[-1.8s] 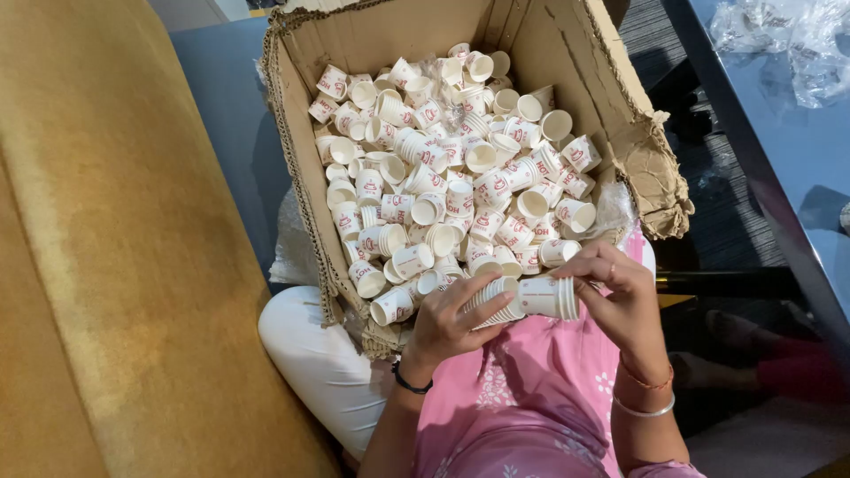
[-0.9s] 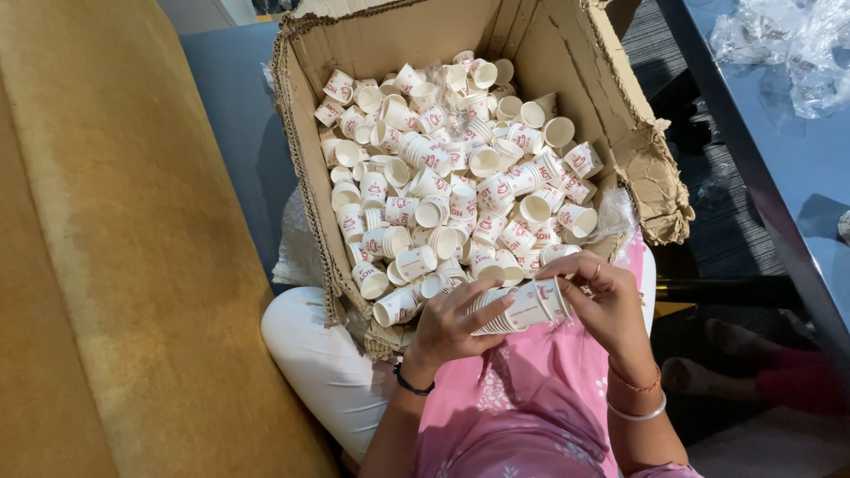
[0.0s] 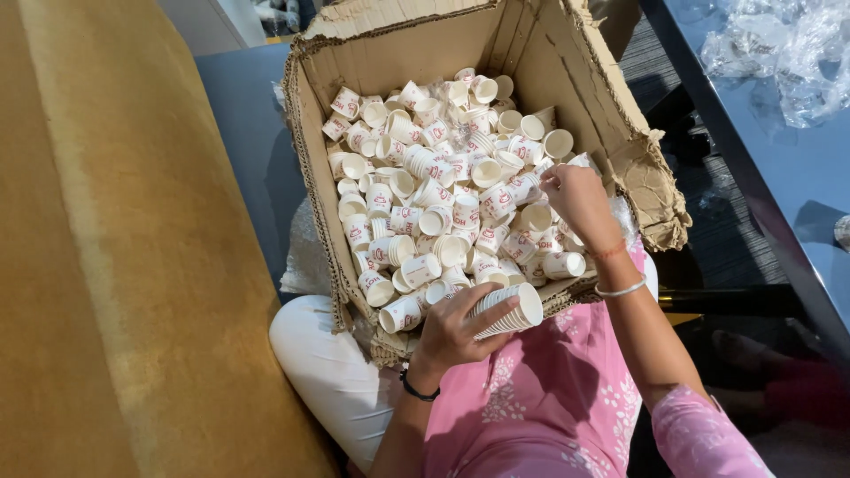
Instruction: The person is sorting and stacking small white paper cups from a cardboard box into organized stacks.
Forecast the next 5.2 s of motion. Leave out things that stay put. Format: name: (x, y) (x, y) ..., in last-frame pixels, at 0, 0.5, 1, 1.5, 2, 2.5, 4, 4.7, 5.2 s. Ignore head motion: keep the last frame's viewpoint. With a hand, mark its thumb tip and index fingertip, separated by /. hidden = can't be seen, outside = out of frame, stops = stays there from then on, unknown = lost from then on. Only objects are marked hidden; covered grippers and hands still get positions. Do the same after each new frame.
tall stack of paper cups: (507, 311) (499, 309) (494, 308) (491, 309) (495, 310) (496, 310) (447, 317) (484, 288) (493, 284)
short stack of paper cups: (526, 187) (511, 181) (540, 203) (531, 293) (534, 305) (544, 302) hidden hidden hidden
small white paper cup: hidden hidden hidden hidden hidden hidden (492, 240) (543, 257) (551, 245)
left hand: (513, 334)/(517, 298) (506, 332)/(491, 285) (500, 325)/(487, 279) (501, 323)/(491, 278) (502, 327)/(498, 290) (503, 331)/(499, 291) (471, 320)/(434, 296) (484, 301)/(466, 269) (483, 305)/(472, 266)
right hand: (541, 185)/(540, 176) (517, 187)/(526, 175) (562, 217)/(560, 194) (558, 313)/(538, 268) (556, 328)/(539, 281) (559, 330)/(547, 278) (509, 289)/(491, 253) (548, 278)/(552, 236) (548, 256)/(542, 233)

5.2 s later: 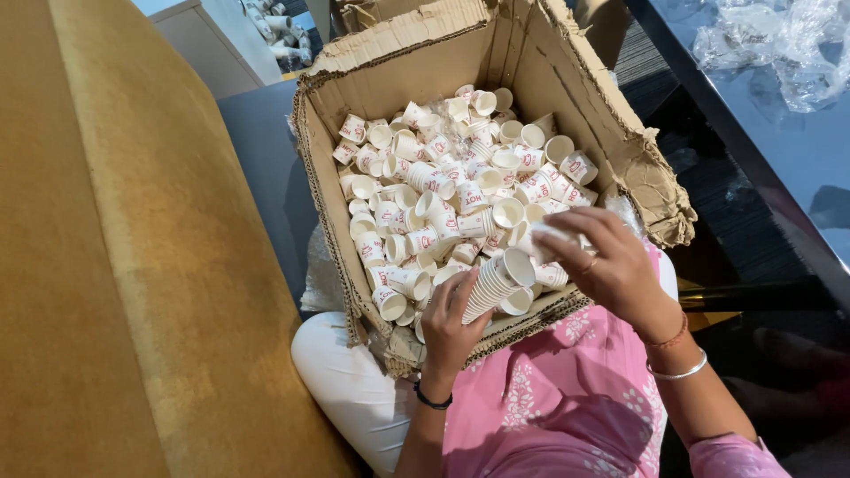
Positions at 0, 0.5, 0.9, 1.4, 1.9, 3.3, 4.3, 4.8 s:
tall stack of paper cups: (497, 284) (511, 281) (522, 302) (574, 237) (569, 242) (592, 231) (581, 224) (549, 245)
clear plastic sleeve: (458, 138) (458, 138) (458, 138) (457, 125) (455, 115) (447, 218) (443, 178) (495, 186)
small white paper cup: (545, 242) (538, 259) hidden hidden hidden hidden hidden hidden
left hand: (490, 306)/(474, 268) (503, 308)/(490, 267) (522, 318)/(527, 288) (441, 115)/(437, 112) (444, 104)/(432, 111) (541, 200)/(482, 150) (472, 217)/(467, 213) (480, 223)/(479, 218)
right hand: (545, 253)/(534, 231) (537, 278)/(537, 272) (534, 294)/(509, 257) (606, 236)/(577, 213) (600, 242)/(571, 217) (620, 242)/(597, 212) (615, 236)/(592, 207) (577, 242)/(545, 217)

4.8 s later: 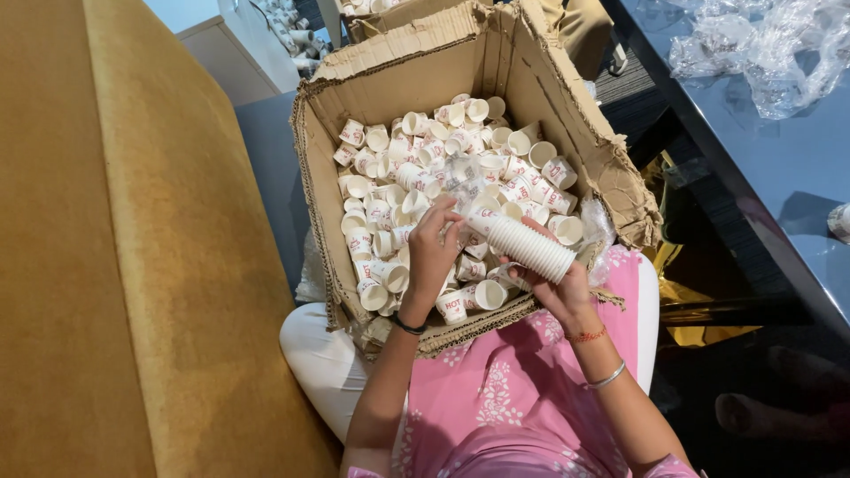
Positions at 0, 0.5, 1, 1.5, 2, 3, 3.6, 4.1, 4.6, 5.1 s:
tall stack of paper cups: (525, 246) (510, 260) (500, 250) (489, 243) (479, 240) (456, 233) (484, 232) (473, 238) (710, 229) outside
clear plastic sleeve: (461, 186) (451, 184) (453, 172) (466, 218) (471, 232) (454, 233) (482, 231) (470, 237) (708, 226) outside
left hand: (458, 222)/(457, 218) (468, 244)/(467, 237) (467, 249)/(463, 246) (495, 281)/(491, 278) (517, 308)/(513, 306) (461, 266)/(465, 227) (486, 293)/(489, 254) (466, 282)/(468, 275) (476, 281)/(464, 259) (481, 282)/(485, 273)
right hand: (550, 242)/(523, 219) (523, 272)/(503, 232) (510, 269)/(505, 236) (503, 262)/(524, 234) (501, 268)/(526, 236) (496, 285)/(484, 269) (506, 276)/(518, 269) (501, 300)/(499, 254) (640, 251)/(707, 225) (844, 249)/outside

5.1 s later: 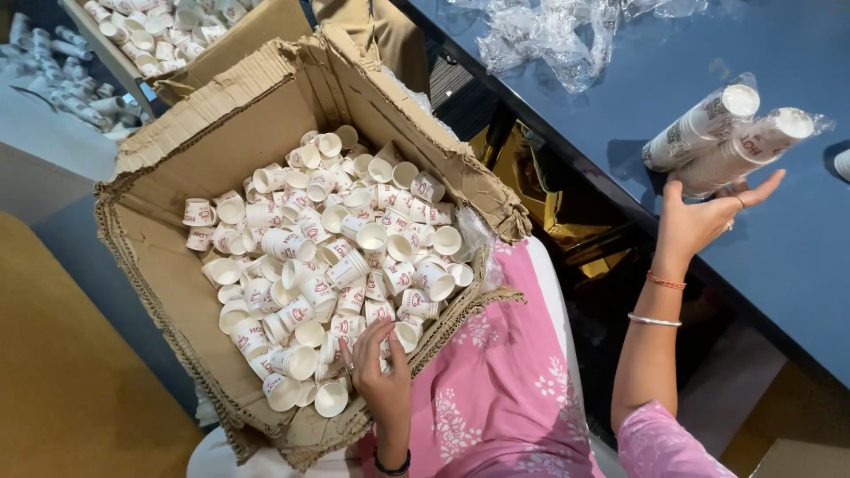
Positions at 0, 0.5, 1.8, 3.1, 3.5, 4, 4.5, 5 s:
tall stack of paper cups: (737, 153) (746, 97) hidden hidden hidden hidden hidden hidden
clear plastic sleeve: (737, 153) (746, 97) hidden hidden hidden hidden hidden hidden
medium stack of paper cups: hidden hidden (356, 310) (378, 353) (378, 357) (365, 366) (374, 361) (387, 351)
short stack of paper cups: hidden hidden hidden hidden (418, 314) (393, 336) (398, 343) hidden
left hand: (392, 337)/(392, 327) (394, 340)/(395, 331) (384, 346)/(323, 335) (398, 345)/(362, 332) (400, 346)/(361, 336) (382, 363)/(357, 336) (393, 366)/(371, 341) (398, 368)/(386, 332)
right hand: (674, 191)/(779, 177) (653, 121)/(770, 122) (390, 300)/(378, 296) (398, 334)/(388, 333) (422, 327)/(434, 296) (410, 353)/(395, 319) (412, 364)/(395, 330) (412, 369)/(393, 331)

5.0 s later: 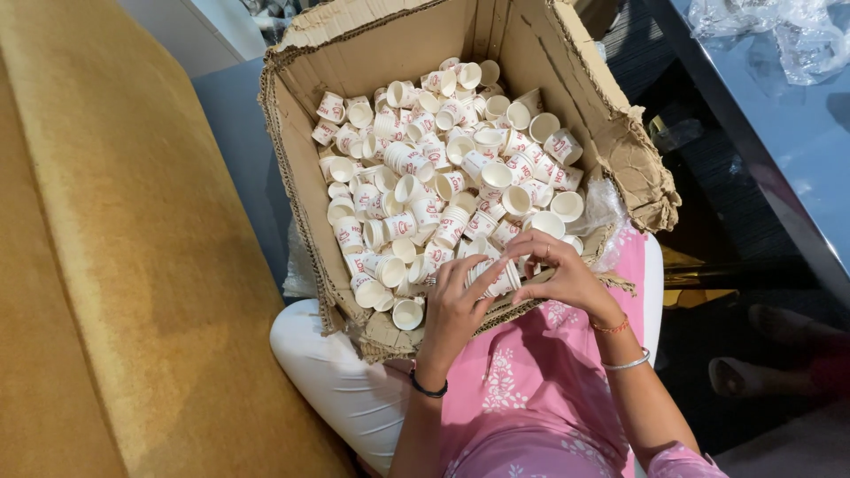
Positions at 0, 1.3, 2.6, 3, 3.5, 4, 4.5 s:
medium stack of paper cups: (491, 278) (481, 280) (477, 283) (476, 285) (476, 284) (480, 289) (480, 291)
small white paper cup: hidden hidden hidden hidden (507, 248) (508, 267) (511, 270)
left hand: (493, 297)/(502, 258) (500, 294)/(468, 263) (496, 288)/(469, 259) (495, 287)/(469, 257) (495, 282)/(476, 255) (500, 285)/(479, 262) (498, 287)/(477, 264)
right hand: (510, 302)/(504, 261) (523, 255)/(533, 238) (511, 277)/(521, 220) (511, 263)/(522, 232) (507, 284)/(516, 220) (518, 300)/(488, 247) (525, 299)/(495, 246)

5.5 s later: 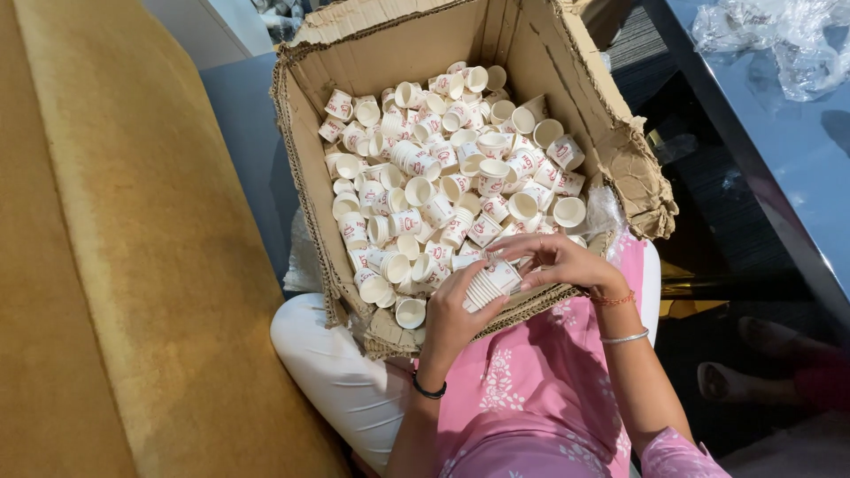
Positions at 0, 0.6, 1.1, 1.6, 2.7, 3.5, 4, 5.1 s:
medium stack of paper cups: (489, 284) (479, 289) (477, 288) (480, 292) (489, 286) (480, 285) (502, 293) (467, 282)
short stack of paper cups: hidden (498, 254) (514, 264) (515, 262) (513, 268) hidden hidden hidden
small white paper cup: hidden hidden hidden hidden hidden (519, 239) (528, 273) hidden
left hand: (504, 298)/(484, 260) (498, 299)/(472, 262) (496, 299)/(473, 264) (497, 301)/(485, 264) (499, 303)/(489, 264) (494, 293)/(478, 257) (509, 305)/(514, 269) (483, 291)/(443, 246)
right hand: (523, 286)/(503, 253) (513, 264)/(498, 237) (528, 252)/(520, 243) (526, 252)/(512, 249) (524, 246)/(520, 243) (533, 240)/(530, 235) (531, 265)/(522, 272) (523, 274)/(535, 218)

